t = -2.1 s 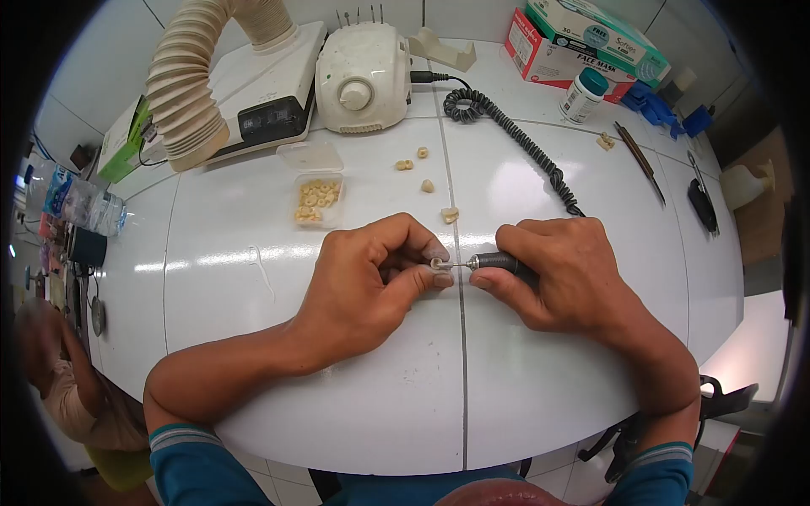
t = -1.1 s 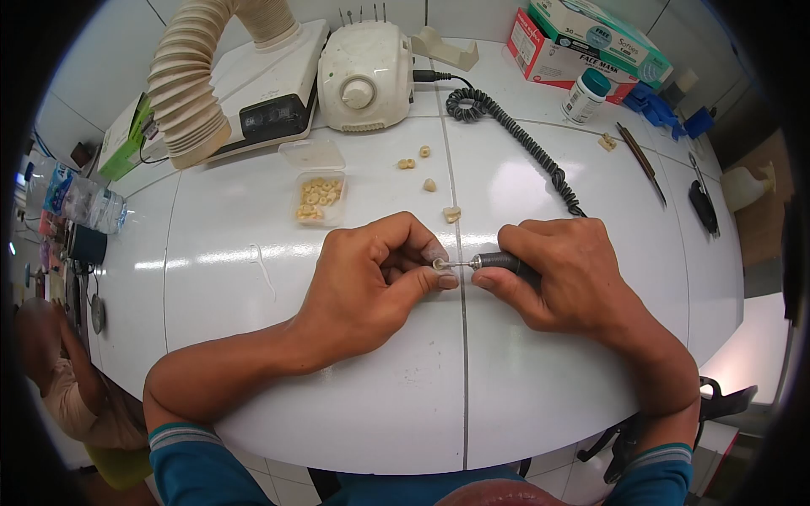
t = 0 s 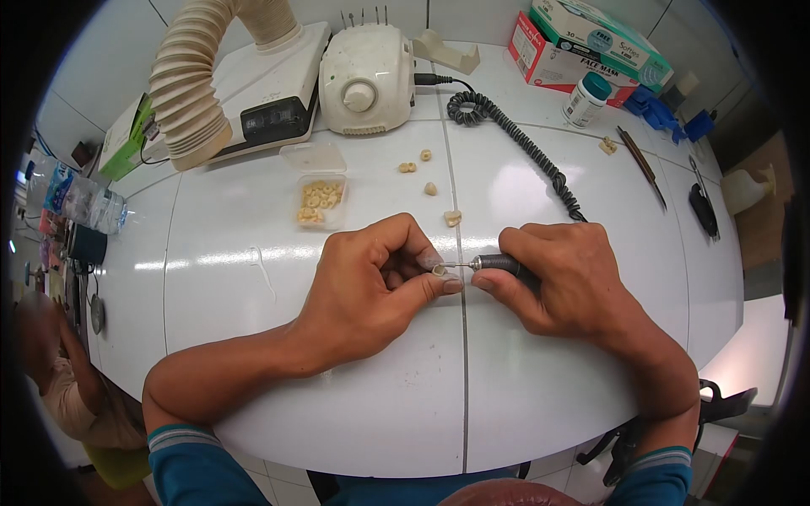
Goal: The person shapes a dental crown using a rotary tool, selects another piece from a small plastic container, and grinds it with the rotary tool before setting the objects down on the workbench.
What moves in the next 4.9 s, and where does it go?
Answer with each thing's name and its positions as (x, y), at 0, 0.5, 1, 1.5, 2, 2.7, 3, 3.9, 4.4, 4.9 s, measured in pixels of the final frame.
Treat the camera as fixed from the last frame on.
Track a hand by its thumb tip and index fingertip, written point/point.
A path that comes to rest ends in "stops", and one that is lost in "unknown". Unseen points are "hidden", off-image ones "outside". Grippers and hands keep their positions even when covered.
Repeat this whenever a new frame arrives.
ivory dental crown: (439, 269) (439, 270) (438, 264) (439, 265) (438, 265) (438, 259) (440, 249) (439, 263) (441, 265) (443, 270)
left hand: (449, 286)/(426, 272) (445, 285)/(428, 272) (429, 273)/(430, 263) (428, 272)/(429, 263) (427, 273)/(429, 264) (433, 268)/(433, 261) (433, 267)/(443, 245) (435, 271)/(432, 257) (434, 276)/(433, 262) (439, 282)/(431, 268)

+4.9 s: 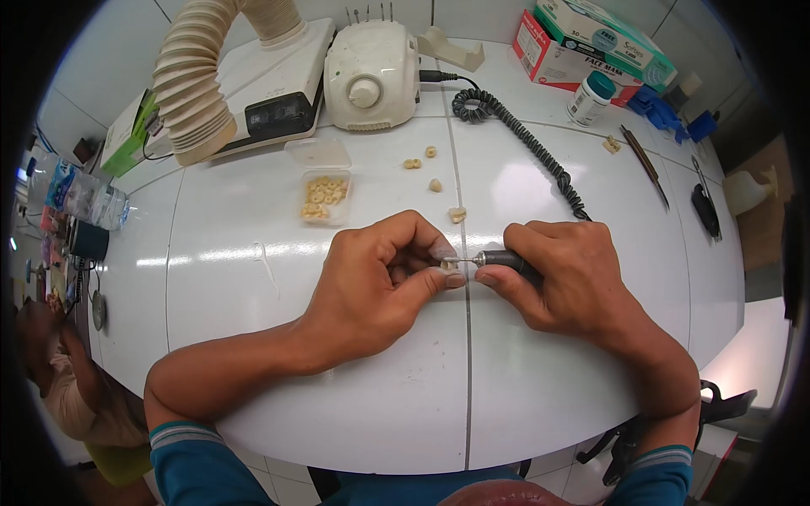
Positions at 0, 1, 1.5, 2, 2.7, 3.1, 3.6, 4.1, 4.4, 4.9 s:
ivory dental crown: (448, 266) (447, 264) (447, 264) (447, 264) (447, 265) (447, 253) (441, 247) (441, 255) stops
left hand: (444, 278)/(436, 264) (443, 277)/(436, 263) (445, 276)/(437, 265) (445, 276)/(438, 264) (440, 276)/(438, 263) (439, 265)/(445, 249) (432, 258)/(449, 233) (429, 266)/(437, 245) (426, 271)/(436, 251) (429, 271)/(441, 250)

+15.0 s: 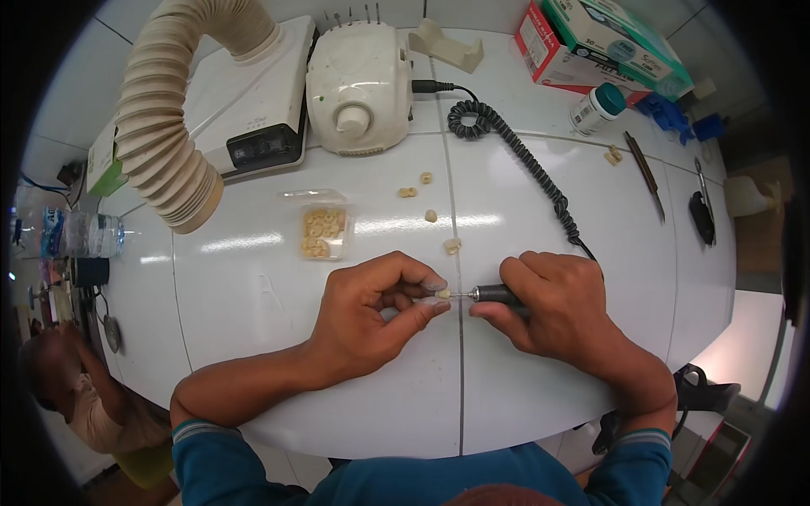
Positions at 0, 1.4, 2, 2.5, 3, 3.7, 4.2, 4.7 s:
left hand: (434, 308)/(431, 290) (429, 308)/(441, 293) (424, 308)/(440, 293) (431, 306)/(439, 292) (436, 305)/(441, 289) (432, 306)/(436, 294) (424, 307)/(423, 301) (426, 311)/(417, 305)

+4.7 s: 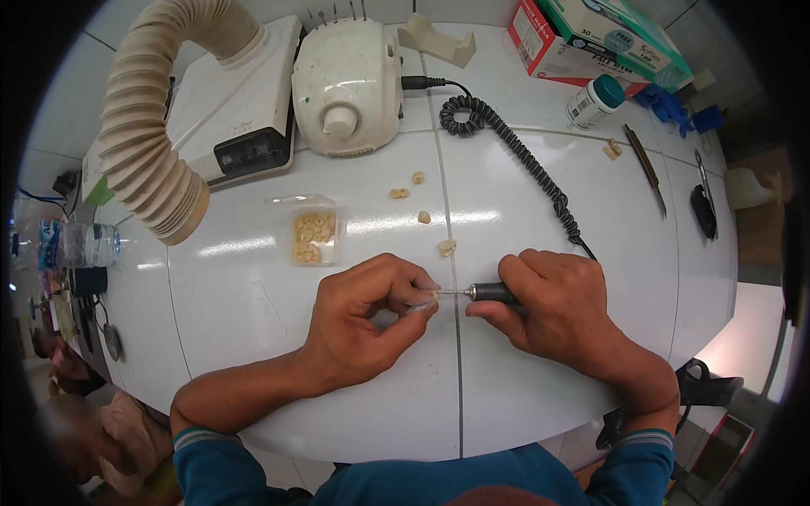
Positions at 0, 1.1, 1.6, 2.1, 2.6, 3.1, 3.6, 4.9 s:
black rotary handpiece: (494, 292) (492, 293) (491, 296) (496, 290) (499, 277) (499, 275) (499, 277) (496, 287)
left hand: (421, 316)/(411, 310) (424, 316)/(416, 311) (422, 317)/(414, 312) (423, 314)/(414, 308) (430, 308)/(426, 288) (428, 307)/(429, 287) (433, 304)/(428, 282) (431, 310)/(424, 289)
right hand: (469, 313)/(522, 293) (470, 315)/(521, 296) (469, 317)/(521, 297) (472, 311)/(523, 292) (474, 296)/(520, 283) (474, 292)/(520, 283) (475, 295)/(522, 285) (471, 308)/(518, 290)

